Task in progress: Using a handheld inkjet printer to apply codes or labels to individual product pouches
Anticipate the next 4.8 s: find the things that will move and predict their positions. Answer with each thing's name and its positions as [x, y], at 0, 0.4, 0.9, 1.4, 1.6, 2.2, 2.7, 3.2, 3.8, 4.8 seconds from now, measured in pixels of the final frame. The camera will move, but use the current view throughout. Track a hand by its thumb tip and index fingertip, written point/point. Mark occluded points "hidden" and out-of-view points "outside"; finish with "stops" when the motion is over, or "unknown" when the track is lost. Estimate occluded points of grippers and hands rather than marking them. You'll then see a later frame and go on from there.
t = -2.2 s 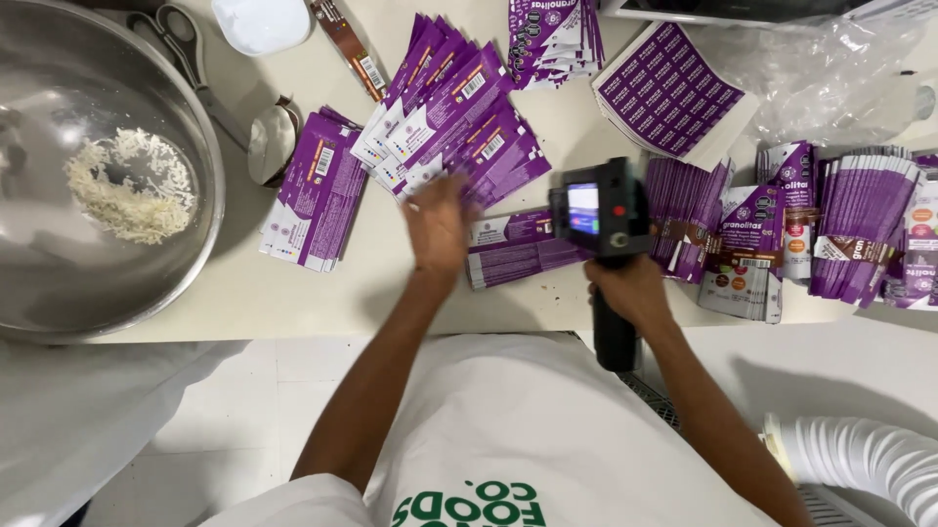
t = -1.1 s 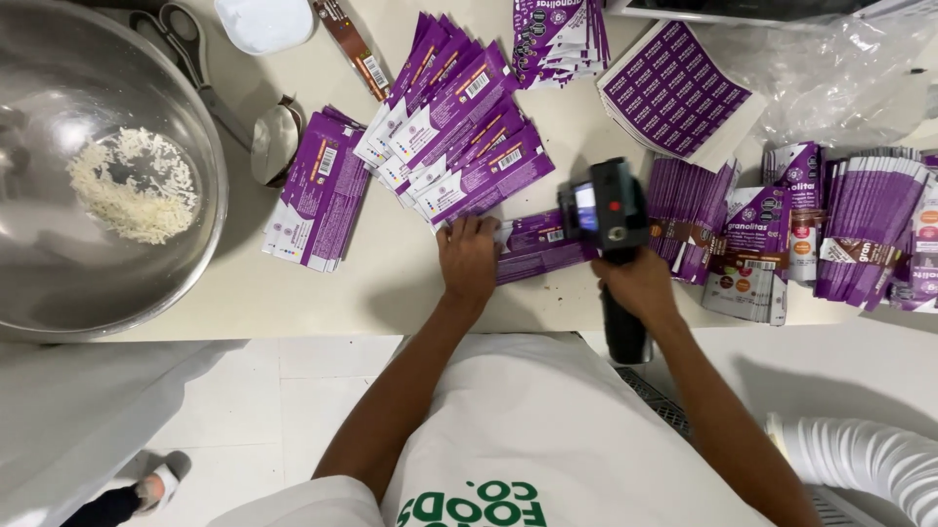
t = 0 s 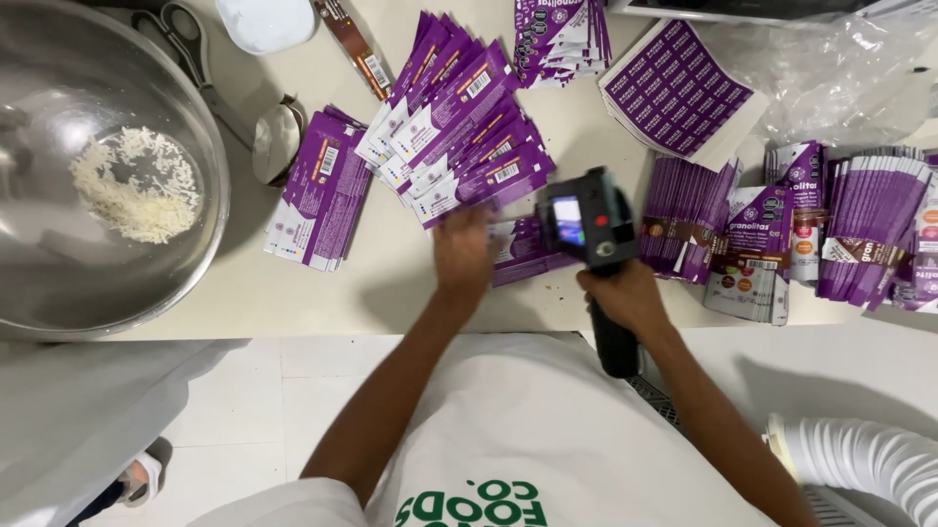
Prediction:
black handheld inkjet printer: [596, 237] [630, 229] [592, 232] [659, 231] [651, 239] [574, 233] [591, 235] [645, 229] [629, 231] [567, 237]
left hand: [516, 230]/[493, 219] [494, 239]/[489, 225] [499, 245]/[495, 231] [472, 219]/[473, 212] [458, 175]/[455, 169] [501, 238]/[495, 227] [511, 243]/[502, 228] [488, 227]/[483, 222] [500, 244]/[490, 229] [503, 249]/[496, 225]
right hand: [572, 283]/[586, 291] [599, 273]/[610, 289] [572, 275]/[584, 283] [625, 276]/[634, 276] [613, 288]/[625, 291] [554, 274]/[569, 278] [572, 276]/[584, 282] [606, 274]/[615, 286] [604, 274]/[612, 286] [561, 280]/[571, 286]

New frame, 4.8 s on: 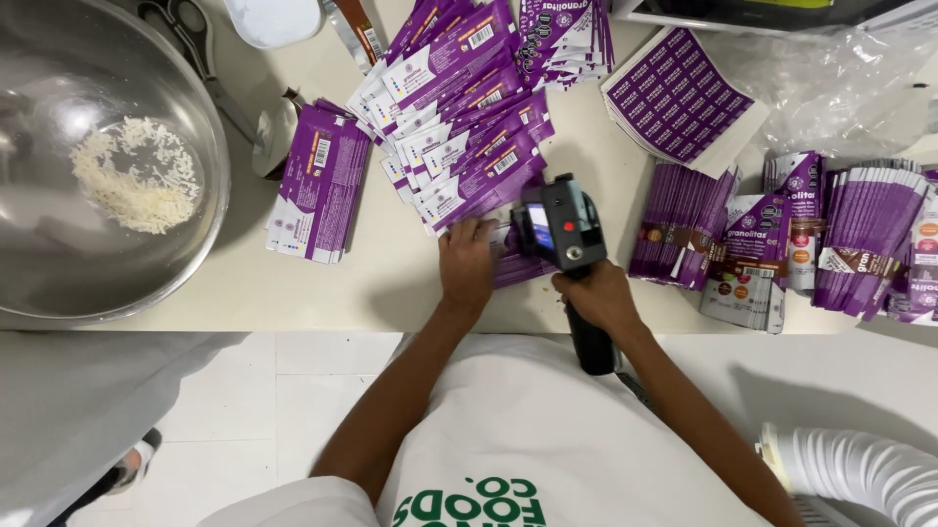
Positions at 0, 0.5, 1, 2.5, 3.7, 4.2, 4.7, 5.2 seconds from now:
black handheld inkjet printer: [564, 239] [619, 229] [559, 245] [575, 244] [577, 240] [638, 219] [654, 223] [566, 243]
left hand: [500, 249]/[494, 225] [451, 195]/[438, 181] [497, 254]/[490, 238] [492, 237]/[488, 213] [503, 248]/[490, 223] [494, 250]/[489, 232] stops
right hand: [557, 281]/[566, 287] [590, 273]/[600, 282] [545, 287]/[562, 296] [559, 289]/[572, 299] [565, 281]/[575, 289] [603, 264]/[615, 272] [618, 271]/[628, 273] [559, 288]/[568, 290]

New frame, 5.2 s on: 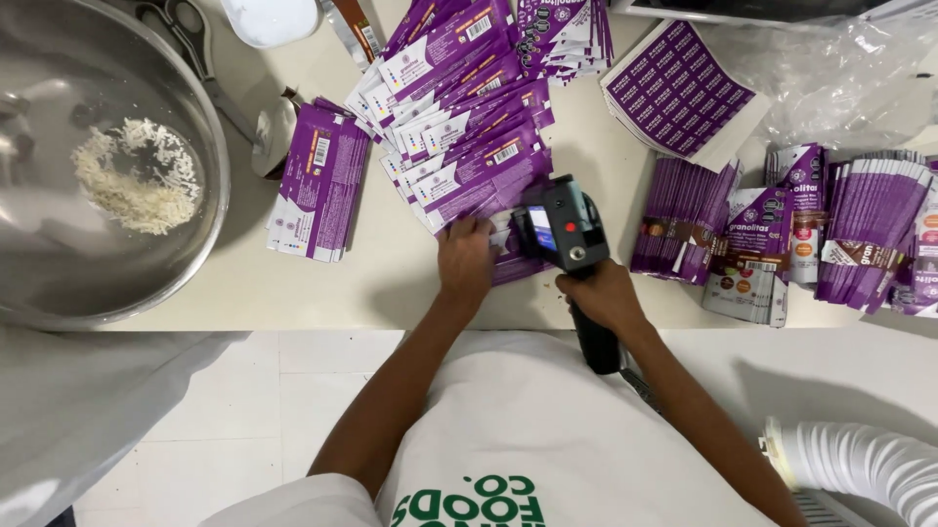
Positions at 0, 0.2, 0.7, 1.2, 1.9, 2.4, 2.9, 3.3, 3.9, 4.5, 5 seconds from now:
black handheld inkjet printer: [566, 240] [576, 235] [651, 226] [580, 235] [601, 231] [564, 234] [581, 229] [633, 215] [664, 219] [580, 228] [636, 162]
thin stack of purple pouches: [516, 250] [519, 247] [531, 249] [523, 247] [529, 246] [517, 247] [525, 241] [536, 239] [534, 245] [523, 243] [517, 200]
left hand: [498, 248]/[491, 233] [494, 249]/[490, 238] [467, 220]/[467, 219] [497, 247]/[490, 240] [498, 257]/[492, 247] [495, 250]/[488, 231] [504, 242]/[498, 213] [494, 230]/[495, 213] [470, 191]/[469, 170] [498, 245]/[491, 231] [486, 146]/[451, 113]
right hand: [560, 285]/[569, 288] [569, 277]/[580, 281] [613, 270]/[623, 279] [571, 280]/[583, 288] [584, 276]/[596, 284] [555, 277]/[566, 286] [563, 275]/[575, 280] [603, 262]/[610, 263] [631, 265]/[627, 264] [567, 273]/[582, 277] [586, 186]/[599, 188]

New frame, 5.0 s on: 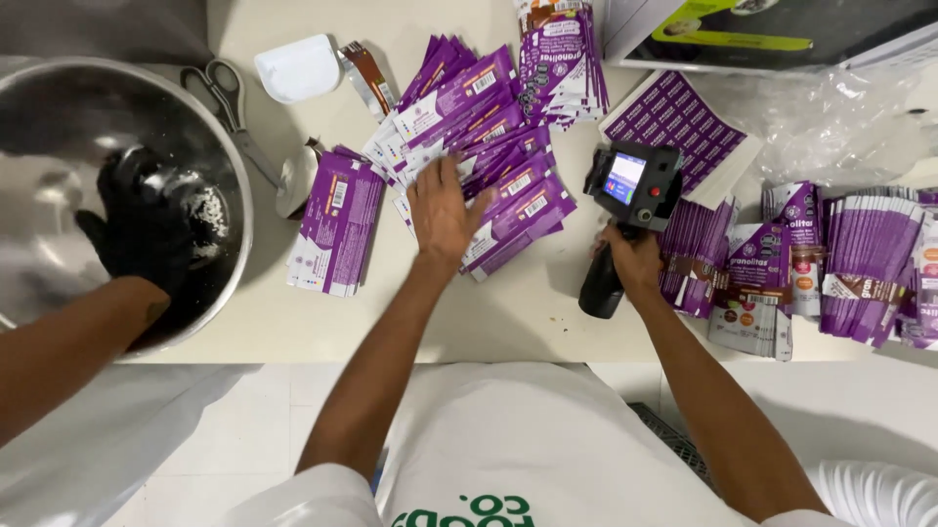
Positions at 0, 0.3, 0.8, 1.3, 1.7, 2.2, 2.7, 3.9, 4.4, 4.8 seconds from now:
large bunch of purple pouches: [472, 154] [482, 159] [509, 199] [527, 206] [523, 230] [544, 237] [503, 252] [527, 224] [481, 238] [460, 240]
brown wrapper band: [369, 79] [369, 79] [369, 79] [369, 79] [369, 79] [369, 79] [369, 79] [425, 177] [454, 231] [463, 214]
left hand: [490, 190]/[458, 161] [491, 75]/[414, 36] [571, 195]/[495, 135] [522, 240]/[506, 179] [512, 302]/[482, 168] [529, 309]/[464, 199] [458, 233]/[467, 233] [418, 198]/[425, 192] [424, 236]/[431, 256] [475, 248]/[432, 213]
right hand: [585, 225]/[598, 227] [620, 257]/[650, 248] [531, 195]/[556, 186] [497, 232]/[532, 173] [509, 263]/[511, 244] [528, 256]/[535, 212] [482, 272]/[486, 216] [496, 236]/[512, 198] [470, 258]/[470, 221] [409, 238]/[471, 190]

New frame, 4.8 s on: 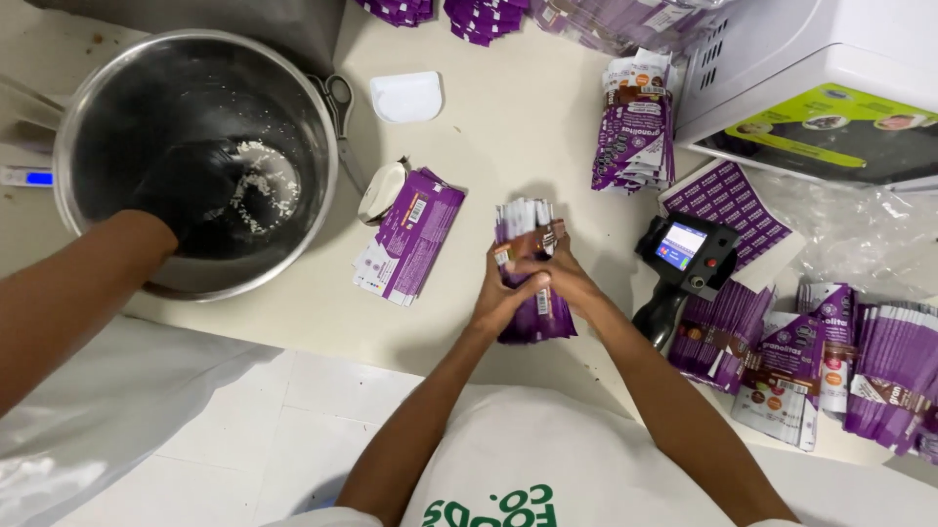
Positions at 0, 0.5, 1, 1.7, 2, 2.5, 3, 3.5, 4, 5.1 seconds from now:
black handheld inkjet printer: [686, 263] [686, 263] [685, 264] [690, 264] [726, 306] [632, 320] [617, 318] [593, 315] [681, 323] [601, 315]
large bunch of purple pouches: [531, 271] [552, 174] [573, 141] stops
stack of purple pouches: [410, 236] [415, 223] [419, 236] [464, 270] [561, 324] [563, 320] [557, 319] [547, 324] [564, 320] [550, 321]
brown wrapper band: [528, 249] [554, 148] [572, 103] stops
single purple pouch: hidden hidden hidden hidden hidden [563, 315] [557, 315] [515, 255] [515, 255] hidden
left hand: [553, 280]/[512, 242] [432, 229]/[413, 210] [425, 259]/[361, 249] [467, 308]/[447, 266] [542, 341]/[544, 313] [531, 317]/[532, 294] [531, 314]/[531, 297] [545, 316]/[539, 293] [532, 309]/[533, 294] [551, 315]/[536, 296]
right hand: [497, 260]/[550, 228] [548, 208]/[559, 195] [648, 301]/[668, 306] [642, 291]/[652, 286] [679, 339]/[683, 334] [610, 358]/[618, 370] [596, 350]/[605, 359] [571, 346]/[585, 357] [638, 355]/[643, 358] [578, 351]/[587, 363]

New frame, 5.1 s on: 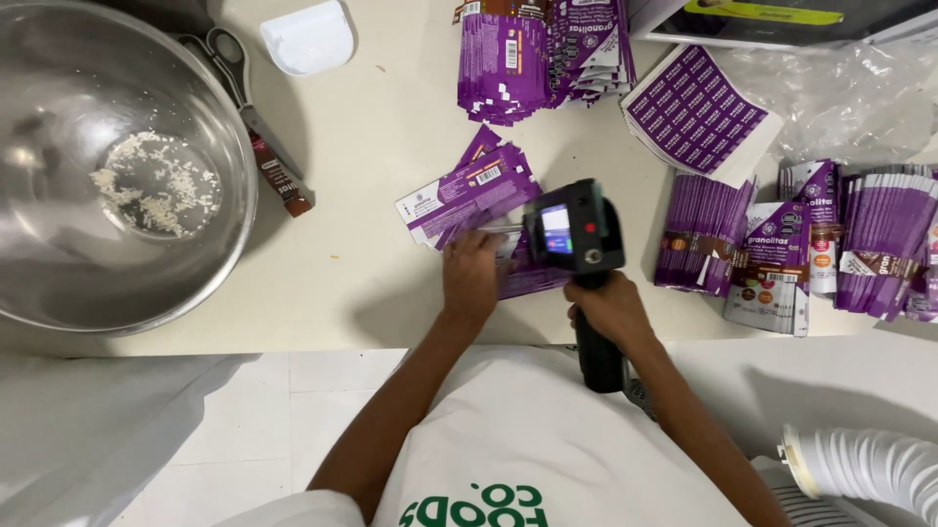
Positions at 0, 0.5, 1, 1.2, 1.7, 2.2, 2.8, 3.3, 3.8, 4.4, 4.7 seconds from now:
black handheld inkjet printer: [579, 246] [655, 235] [569, 253] [571, 249] [665, 234] [572, 242] [579, 248] [634, 239] [613, 242] [603, 240] [632, 241]
left hand: [525, 259]/[506, 241] [503, 256]/[497, 249] [516, 259]/[509, 246] [514, 263]/[507, 247] [504, 256]/[501, 251] [510, 255]/[501, 236] [515, 255]/[503, 235] [470, 212]/[447, 194] [512, 258]/[503, 250] [511, 252]/[505, 235] [478, 214]/[469, 194]
right hand: [559, 292]/[571, 302] [616, 283]/[627, 285] [557, 299]/[570, 311] [560, 295]/[577, 303] [616, 282]/[637, 283] [559, 287]/[571, 293] [563, 292]/[577, 304] [603, 284]/[607, 301] [591, 292]/[599, 300] [582, 284]/[592, 292] [605, 286]/[609, 297]

